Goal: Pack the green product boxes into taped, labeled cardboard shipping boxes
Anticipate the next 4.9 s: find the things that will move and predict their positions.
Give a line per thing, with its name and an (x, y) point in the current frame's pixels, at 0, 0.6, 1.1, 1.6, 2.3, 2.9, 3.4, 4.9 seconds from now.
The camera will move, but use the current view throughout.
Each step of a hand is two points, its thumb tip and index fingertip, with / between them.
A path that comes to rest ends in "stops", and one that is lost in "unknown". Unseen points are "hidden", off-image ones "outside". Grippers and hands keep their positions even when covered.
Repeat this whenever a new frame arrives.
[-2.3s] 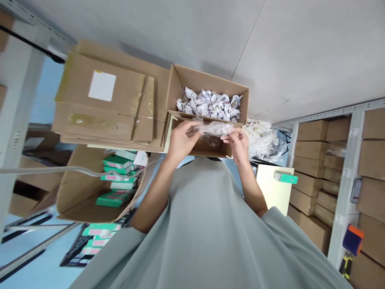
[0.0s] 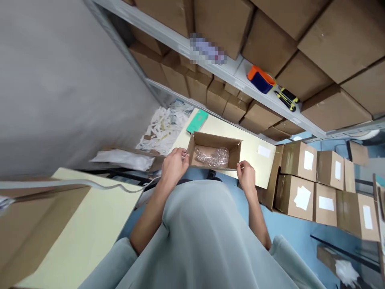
small cardboard shipping box: (215, 152) (230, 142) (230, 142) (230, 142) (230, 142) (230, 142) (231, 144) outside
green product box: (197, 122) (197, 122) (199, 120) (213, 101) (232, 143) (227, 148) (231, 149) (20, 287)
clear bubble wrap piece: (212, 156) (226, 147) (226, 147) (226, 147) hidden hidden hidden hidden
left hand: (187, 155)/(188, 154) (207, 135)/(205, 136) (200, 133)/(190, 123) (208, 119)/(200, 101) (215, 146)/(224, 138) (217, 152)/(222, 144) (218, 142)/(219, 132) outside
right hand: (239, 165)/(237, 167) (250, 157)/(248, 159) (253, 157)/(254, 160) (253, 143)/(252, 144) (247, 151)/(243, 143) (235, 151)/(235, 148) (249, 152)/(250, 151) (50, 241)/(66, 234)

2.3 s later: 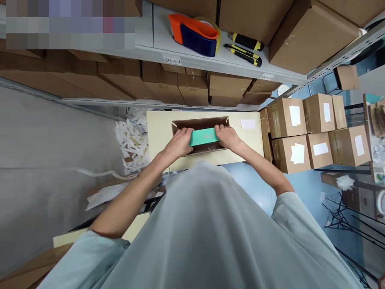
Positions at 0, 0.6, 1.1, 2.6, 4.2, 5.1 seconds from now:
small cardboard shipping box: (201, 135) (201, 135) (204, 138) outside outside outside
green product box: (205, 136) (206, 140) (206, 143) outside outside outside
left hand: (188, 148)/(194, 133) (197, 149)/(198, 137) (187, 145)/(182, 132) outside outside outside
right hand: (224, 138)/(217, 130) (214, 140)/(214, 135) (227, 138)/(229, 136) outside outside outside

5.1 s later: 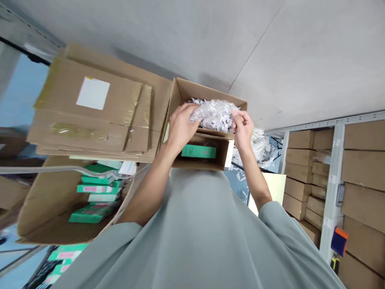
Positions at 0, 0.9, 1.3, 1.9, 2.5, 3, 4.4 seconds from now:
clear bubble wrap piece: (214, 113) (204, 149) (208, 149) stops
clear bubble wrap piece: hidden hidden hidden hidden (207, 108) (221, 125) (197, 149)
left hand: (199, 119)/(202, 107) (191, 139)/(194, 128) (188, 140)/(190, 131) (187, 143)/(189, 134) (194, 138)/(194, 124) (214, 138)/(212, 112) (197, 154)/(201, 150)
right hand: (233, 107)/(230, 115) (214, 137)/(216, 141) (181, 110)/(185, 107) (193, 116)/(193, 112) (213, 101)/(214, 104) (230, 127)/(227, 133) (214, 159)/(210, 156)

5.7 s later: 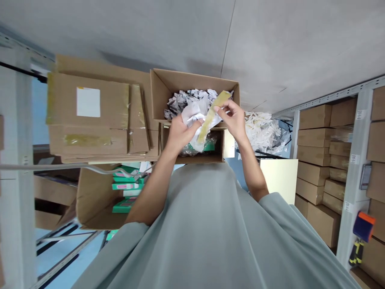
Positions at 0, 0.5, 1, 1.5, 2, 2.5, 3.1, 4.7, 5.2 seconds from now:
small cardboard shipping box: (194, 145) (194, 145) (194, 145) (195, 145) (206, 156) (264, 202) (294, 212) (289, 206) (287, 203)
green product box: (202, 147) (202, 147) (202, 147) (198, 146) (204, 155) (257, 193) (287, 207) hidden hidden
clear bubble wrap piece: (208, 143) (208, 143) (208, 143) (207, 141) (215, 152) (261, 196) (285, 209) hidden hidden
clear bubble wrap piece: (188, 150) (188, 150) (188, 150) (187, 148) (192, 157) (254, 190) (289, 204) hidden hidden
crumpled white wrapping sheet: (196, 120) (185, 107) (201, 101) (201, 101) (201, 101) (201, 101) hidden hidden hidden
strip of yellowish used tape: (213, 113) (288, 132) hidden hidden hidden hidden hidden hidden hidden
left hand: (202, 120)/(199, 115) (183, 101)/(182, 103) (197, 95)/(181, 89) (169, 151)/(161, 147) (178, 158)/(177, 158) (251, 186)/(251, 185) (291, 197)/(289, 195) (291, 196)/(287, 195) (291, 196)/(287, 193)
right hand: (211, 104)/(215, 106) (281, 130)/(279, 129) (273, 124)/(275, 122) (222, 151)/(227, 148) (231, 168)/(232, 169) (268, 222)/(264, 225) (290, 231)/(290, 226) unknown

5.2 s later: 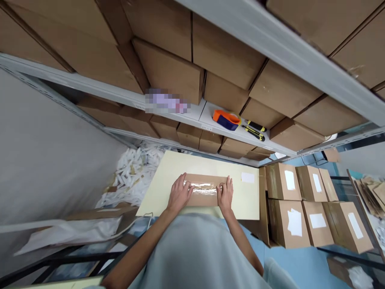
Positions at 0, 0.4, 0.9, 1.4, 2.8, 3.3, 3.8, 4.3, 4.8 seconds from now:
orange and blue tape dispenser: (227, 120) (225, 120) (223, 119) (190, 178) (183, 200) (212, 196) (203, 191) (195, 191) (194, 191)
left hand: (192, 186)/(190, 188) (209, 149)/(212, 149) (209, 154)/(215, 152) (185, 192)/(185, 188) (167, 203)/(169, 209) (171, 197)/(171, 200) (176, 189)/(174, 193) (175, 186)/(171, 191) (182, 189)/(182, 189)
right hand: (218, 187)/(217, 188) (225, 130)/(227, 124) (224, 123)/(227, 119) (184, 190)/(187, 181) (192, 216)/(199, 207) (217, 206)/(228, 200) (206, 198)/(216, 196) (198, 198)/(209, 195) (195, 199)/(209, 196)

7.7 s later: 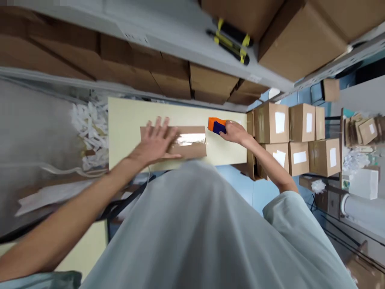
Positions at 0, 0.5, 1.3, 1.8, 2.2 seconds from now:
orange and blue tape dispenser: (219, 126) outside (156, 7) stops
left hand: (185, 154)/(177, 126) (198, 84)/(179, 36) (138, 148)/(127, 140) (159, 141)/(149, 141) (141, 140)/(142, 137)
right hand: (220, 131)/(223, 128) (174, 23)/(178, 13) (194, 137)/(203, 126) (195, 137)/(205, 131) (201, 135)/(207, 132)

